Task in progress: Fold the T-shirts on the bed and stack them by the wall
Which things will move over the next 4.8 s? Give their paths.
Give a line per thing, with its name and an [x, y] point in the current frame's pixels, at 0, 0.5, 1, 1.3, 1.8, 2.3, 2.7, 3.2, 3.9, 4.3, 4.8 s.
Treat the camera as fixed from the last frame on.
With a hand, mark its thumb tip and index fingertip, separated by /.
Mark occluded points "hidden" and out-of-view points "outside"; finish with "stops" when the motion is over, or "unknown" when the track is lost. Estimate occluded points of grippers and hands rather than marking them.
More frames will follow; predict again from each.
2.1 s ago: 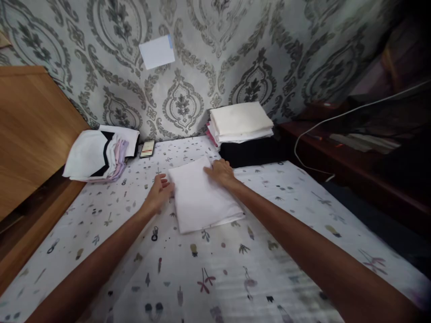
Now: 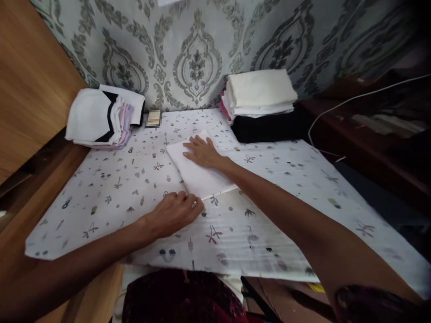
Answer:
plain white T-shirt: [201, 167] [205, 165] [207, 162] [201, 162] [254, 112] [269, 78] [270, 76] [269, 80] [260, 69] stops
left hand: [185, 206]/[197, 207] [185, 192]/[185, 190] [188, 179]/[186, 177] [169, 161]/[172, 159] [218, 118]/[215, 106] [239, 88]/[233, 78] [242, 92]/[234, 83] [163, 121]/[164, 113] [93, 111]/[97, 114] [96, 130]/[98, 129] [115, 137]/[118, 138]
right hand: [184, 153]/[184, 144] [194, 142]/[189, 139] [207, 137]/[206, 132] [224, 147]/[226, 146] [289, 99]/[286, 97] [296, 86]/[300, 76] [256, 81]/[262, 70] [249, 86]/[251, 79] [240, 133]/[235, 134] [204, 175]/[197, 178] [166, 187]/[157, 162]

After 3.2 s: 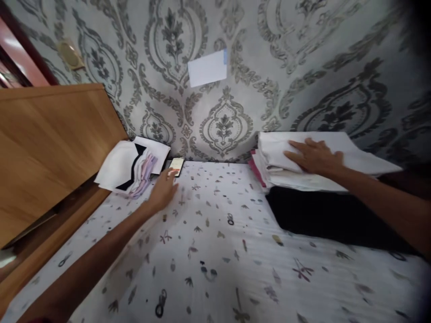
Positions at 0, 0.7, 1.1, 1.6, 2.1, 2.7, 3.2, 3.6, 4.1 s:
plain white T-shirt: [317, 153] [306, 157] stops
white T-shirt with black sleeves: [120, 165] [119, 163] [118, 164] [105, 181] [158, 305] hidden [186, 257] [187, 260] [162, 319]
left hand: [177, 183]/[179, 174] [118, 163]/[121, 164] [115, 180]/[118, 178] [111, 217]/[116, 216] [132, 308]/[150, 279] outside unknown
right hand: [285, 152]/[288, 143] [274, 242]/[265, 234] outside/[198, 311] outside/[142, 278] outside unknown

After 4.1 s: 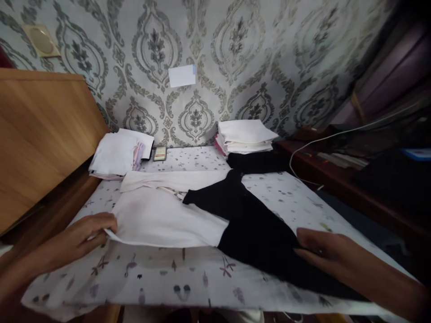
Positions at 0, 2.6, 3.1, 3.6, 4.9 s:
white T-shirt with black sleeves: [189, 214] [182, 215] [182, 207] [187, 199] [197, 207]
right hand: [286, 241]/[305, 251] [290, 266]/[299, 284] [250, 202]/[238, 197] [265, 193]/[258, 192] [273, 195]/[267, 192]

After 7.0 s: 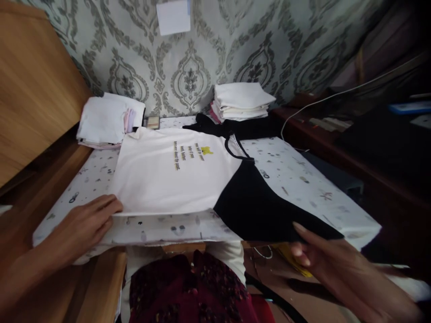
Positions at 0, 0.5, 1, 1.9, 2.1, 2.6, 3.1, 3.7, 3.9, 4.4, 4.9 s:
white T-shirt with black sleeves: [183, 170] [182, 180] [183, 181] [183, 177] [184, 173] [183, 183] [187, 189] [192, 185] [188, 185] [187, 186] [187, 190]
left hand: [110, 216]/[121, 217] [157, 197]/[166, 191] [144, 155]/[144, 150] [137, 131]/[136, 132] [134, 129]/[133, 131] [124, 154]/[125, 154] [190, 162]/[192, 162] [195, 158]/[202, 157] [155, 149]/[160, 148] [122, 144]/[121, 145] unknown
right hand: [289, 229]/[299, 248] [238, 199]/[233, 189] [209, 144]/[208, 145] [206, 117]/[205, 116] [210, 111]/[209, 112] [226, 151]/[224, 151] [230, 155]/[226, 150] [248, 156]/[230, 152] [246, 149]/[229, 148] [215, 141]/[213, 136] [215, 141]/[212, 137]

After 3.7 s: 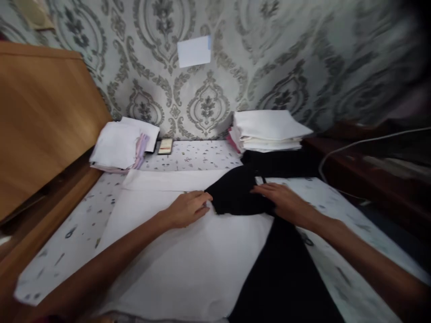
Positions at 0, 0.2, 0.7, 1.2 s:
left hand: [205, 203]/[213, 202] [160, 183]/[165, 182] [128, 170]/[127, 172] unknown
right hand: [273, 204]/[250, 193] [271, 192]/[248, 186] [231, 175]/[229, 167] [231, 175]/[227, 169]

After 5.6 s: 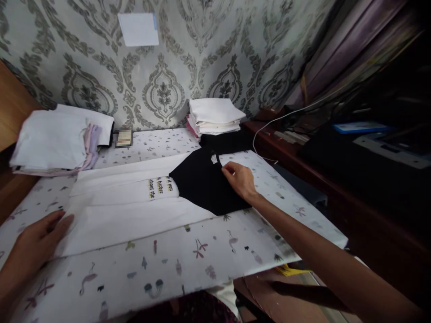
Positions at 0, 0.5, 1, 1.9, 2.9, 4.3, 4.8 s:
white T-shirt with black sleeves: [158, 197] [156, 196] [159, 196] [164, 192] [160, 191] [149, 192] [153, 192]
right hand: [224, 169]/[223, 173] [222, 163]/[219, 164] [242, 197]/[239, 188] [223, 179]/[222, 177] [203, 181]/[199, 171] [174, 177]/[170, 175] [206, 166]/[204, 165]

